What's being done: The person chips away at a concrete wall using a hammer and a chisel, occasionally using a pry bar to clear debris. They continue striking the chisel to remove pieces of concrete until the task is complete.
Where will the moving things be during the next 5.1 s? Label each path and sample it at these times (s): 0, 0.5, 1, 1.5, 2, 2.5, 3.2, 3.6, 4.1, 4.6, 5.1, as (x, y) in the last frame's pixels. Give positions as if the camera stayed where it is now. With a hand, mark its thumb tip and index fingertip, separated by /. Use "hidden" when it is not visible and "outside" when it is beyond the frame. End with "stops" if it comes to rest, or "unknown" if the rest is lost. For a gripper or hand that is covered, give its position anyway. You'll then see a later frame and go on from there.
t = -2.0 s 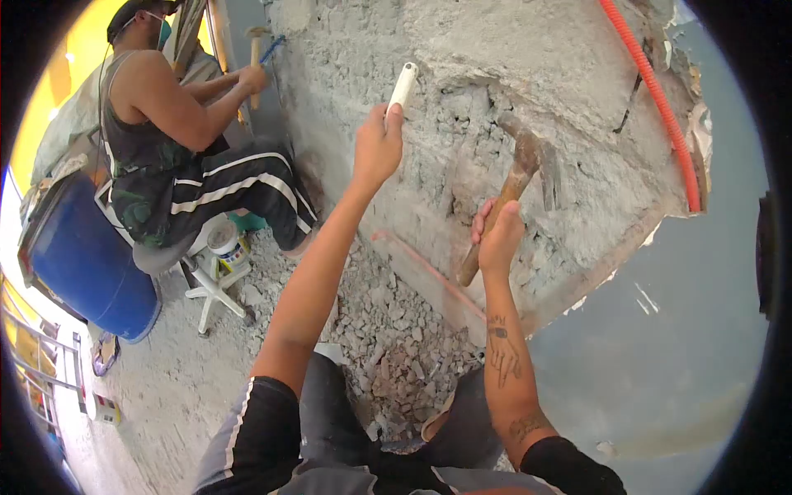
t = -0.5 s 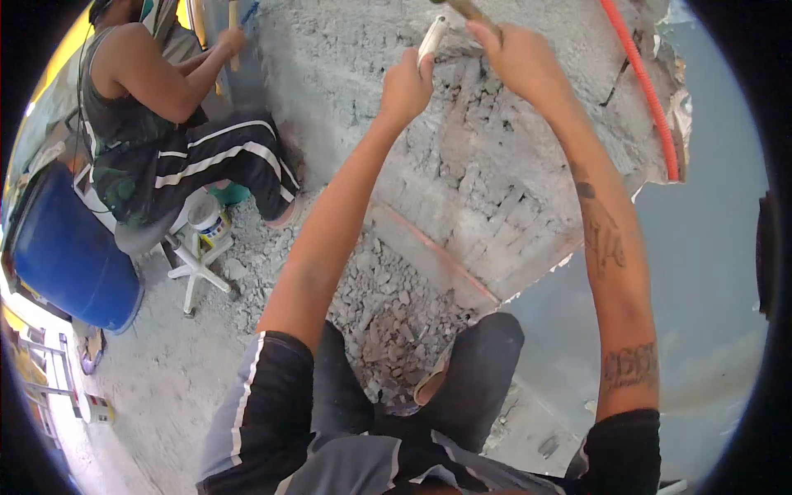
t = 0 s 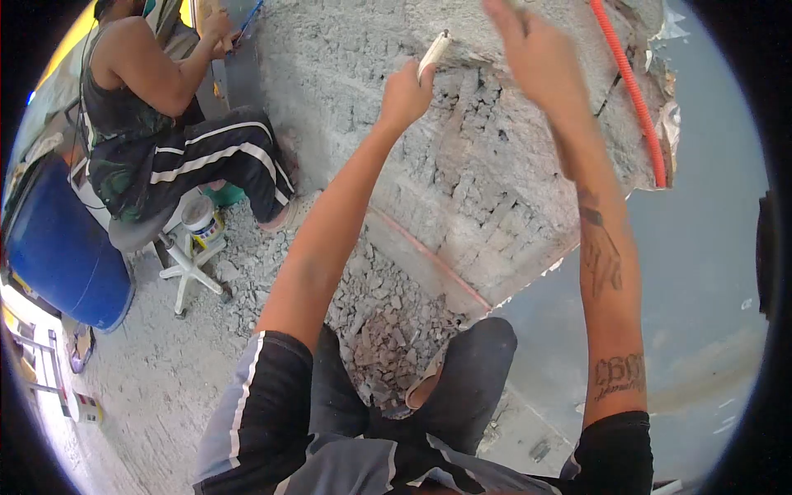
claw hammer with wooden handle: (526, 25) (513, 61) (504, 78) (485, 169) (485, 150) (457, 125) (453, 119) (457, 132) (456, 222) (402, 249) (403, 251)
chisel with white handle: (428, 61) (429, 63) (417, 69) (377, 219) (431, 84) (429, 86) (424, 85) (411, 85) (355, 269) (361, 264) (365, 271)
left hand: (433, 64)/(419, 72) (433, 65)/(420, 75) (422, 68)/(411, 82) (385, 215)/(372, 214) (434, 93)/(420, 89) (431, 94)/(419, 89) (429, 90)/(416, 93) (419, 88)/(405, 92) (346, 283)/(342, 272) (349, 270)/(344, 266) (354, 276)/(351, 271)
right hand: (490, 11)/(510, 37) (487, 44)/(506, 72) (487, 63)/(505, 85) (481, 173)/(468, 189) (496, 152)/(465, 156) (461, 116)/(446, 133) (466, 110)/(445, 136) (467, 102)/(447, 129) (461, 202)/(446, 228) (408, 243)/(389, 255) (406, 238)/(394, 248)

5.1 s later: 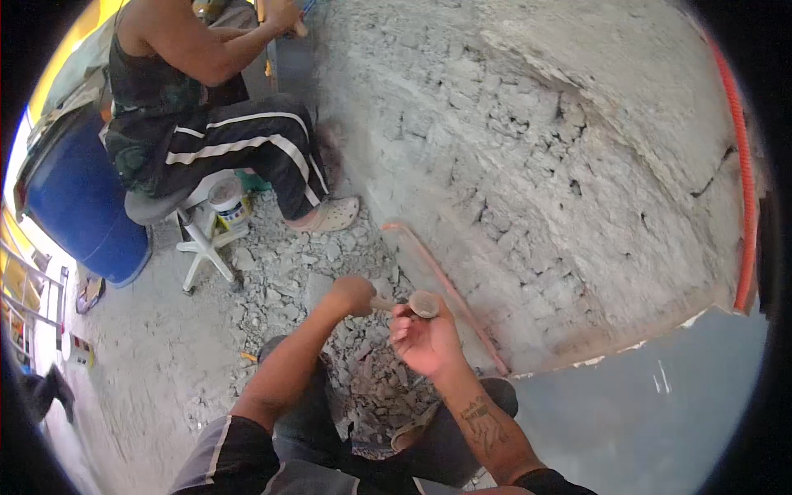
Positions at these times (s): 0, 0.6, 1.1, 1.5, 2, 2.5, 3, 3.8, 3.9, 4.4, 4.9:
claw hammer with wooden handle: (421, 307) (454, 271) (514, 269) (644, 167) (551, 114) (650, 125) (513, 191) (533, 248) (538, 253) (653, 125) (607, 106)
chisel with white handle: (380, 304) (380, 302) (411, 198) (464, 83) (471, 98) (470, 105) (476, 113) (505, 84) (508, 71) (513, 75) (513, 78)
left hand: (365, 308)/(364, 301) (369, 309)/(366, 300) (417, 203)/(410, 214) (474, 85)/(456, 96) (478, 100)/(461, 107) (477, 105)/(459, 108) (476, 120)/(459, 121) (508, 100)/(491, 98) (511, 84)/(495, 86) (518, 87)/(499, 91) (521, 89)/(500, 94)
right hand: (429, 290)/(410, 301) (431, 311)/(419, 292) (507, 289)/(472, 276) (646, 180)/(603, 151) (538, 99)/(550, 117) (640, 119)/(613, 127) (507, 169)/(511, 190) (534, 257)/(504, 248) (543, 264)/(510, 252) (656, 131)/(654, 123) (621, 73)/(620, 90)

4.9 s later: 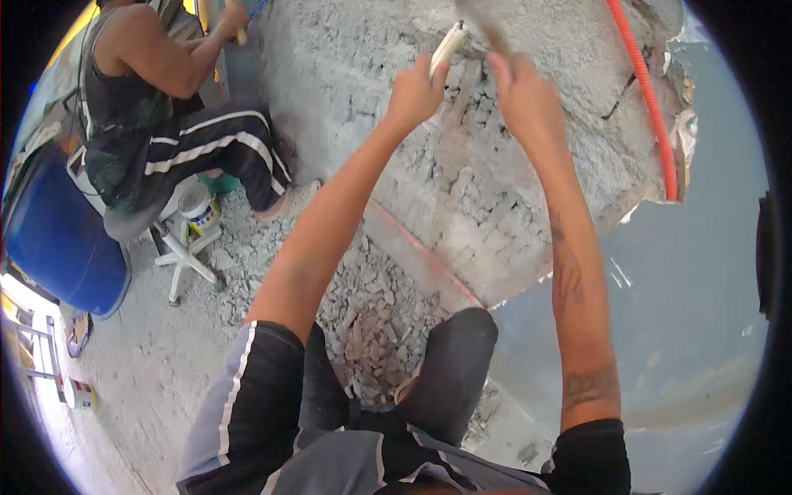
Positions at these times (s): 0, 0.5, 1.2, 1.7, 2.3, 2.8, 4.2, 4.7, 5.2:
claw hammer with wooden handle: (507, 64) (501, 54) (607, 2) (569, 7) (527, 126) (488, 96) (496, 178) (486, 149) (490, 136)
chisel with white handle: (441, 54) (439, 54) (441, 54) (375, 126) (436, 58) (435, 59) (450, 75) stops
left hand: (448, 62)/(431, 69) (447, 60)/(429, 67) (448, 61)/(433, 68) (382, 127)/(366, 140) (438, 70)/(417, 71) (439, 69)/(419, 71) (453, 86)/(432, 81) stops
right hand: (511, 40)/(519, 51) (480, 47)/(506, 62) outside unknown

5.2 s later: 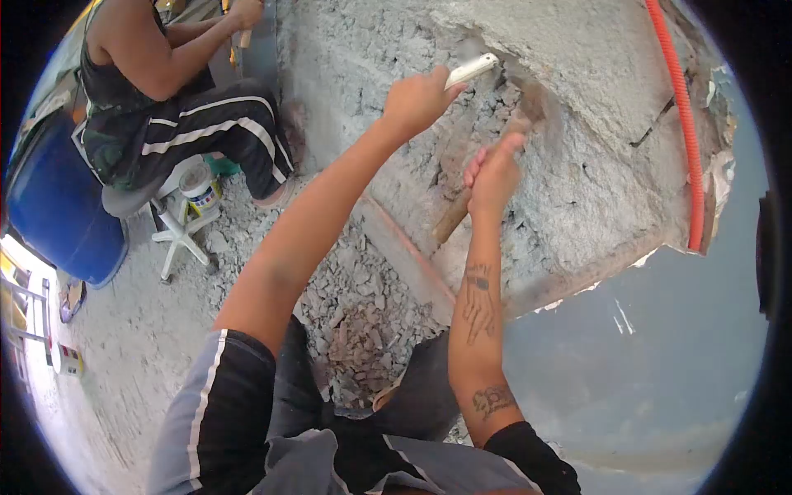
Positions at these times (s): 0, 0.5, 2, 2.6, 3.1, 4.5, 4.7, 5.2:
claw hammer with wooden handle: (501, 148) (495, 177) (442, 265) (455, 260) (451, 259) (463, 197) (511, 104) (527, 11)
chisel with white handle: (462, 74) (457, 76) (352, 250) (352, 252) (349, 251) (369, 115) (393, 34) (425, 36)
left hand: (464, 86)/(439, 81) (461, 88)/(437, 84) (348, 261)/(337, 256) (348, 263)/(336, 257) (350, 264)/(338, 256) (374, 123)/(365, 132) (400, 39)/(396, 58) (433, 42)/(417, 49)
right hand: (524, 137)/(482, 156) (518, 167)/(473, 186) (443, 252)/(431, 259) (459, 257)/(442, 260) (452, 257)/(439, 264) (455, 200)/(449, 205) (502, 111)/(499, 122) outside/(529, 27)

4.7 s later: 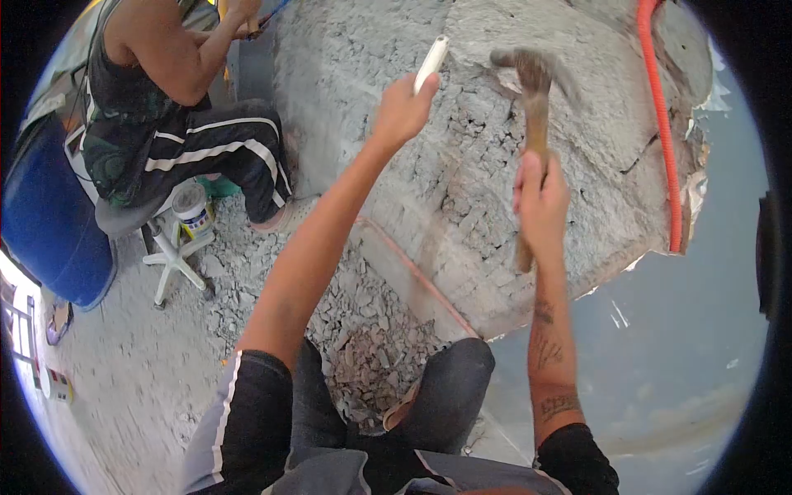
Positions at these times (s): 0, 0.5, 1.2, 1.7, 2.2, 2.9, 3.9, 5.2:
claw hammer with wooden handle: (536, 146) (569, 81) (517, 97) (521, 103) (559, 77) (520, 102) (522, 205) (472, 229)
chisel with white handle: (427, 71) (451, 74) (451, 79) (451, 84) (451, 85) (447, 85) (467, 95) (384, 225)
left hand: (436, 77)/(424, 93) (460, 81)/(442, 85) (459, 89)/(439, 91) (457, 92)/(437, 93) (458, 95)/(438, 97) (457, 91)/(437, 90) (465, 106)/(448, 96) (391, 233)/(375, 233)
right hand: (531, 153)/(523, 160) (556, 72)/(565, 90) (506, 100)/(522, 100) (508, 99)/(525, 106) (520, 72)/(537, 80) (506, 92)/(520, 115) (543, 217)/(498, 199) (490, 211)/(465, 232)

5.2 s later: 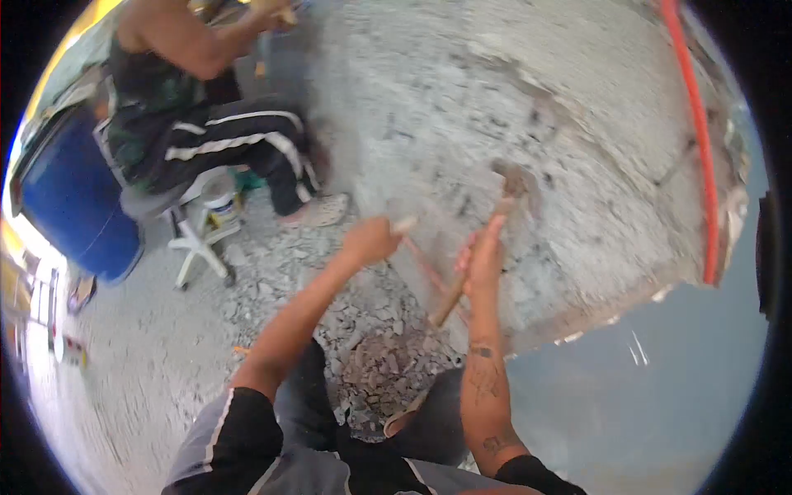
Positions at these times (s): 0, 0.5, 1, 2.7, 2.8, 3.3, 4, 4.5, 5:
claw hammer with wooden handle: (486, 238) (422, 267) (399, 293) (371, 286) (389, 290) (519, 236) (598, 26) (582, 25) (586, 11)
chisel with white handle: (398, 228) hidden hidden (383, 245) (370, 226) (403, 133) (456, 49) (459, 52) (461, 54)
left hand: (404, 236)/(389, 235) (359, 290)/(353, 286) (371, 296)/(368, 285) (378, 262)/(370, 261) (375, 237)/(360, 242) (404, 137)/(398, 152) (456, 54)/(450, 69) (462, 57)/(453, 70) (462, 58)/(454, 72)
right hand: (507, 220)/(479, 241) (431, 260)/(434, 274) (386, 289)/(385, 297) (377, 270)/(368, 275) (385, 264)/(379, 271) (524, 239)/(494, 243) (580, 18)/(576, 26) outside/(547, 4) outside

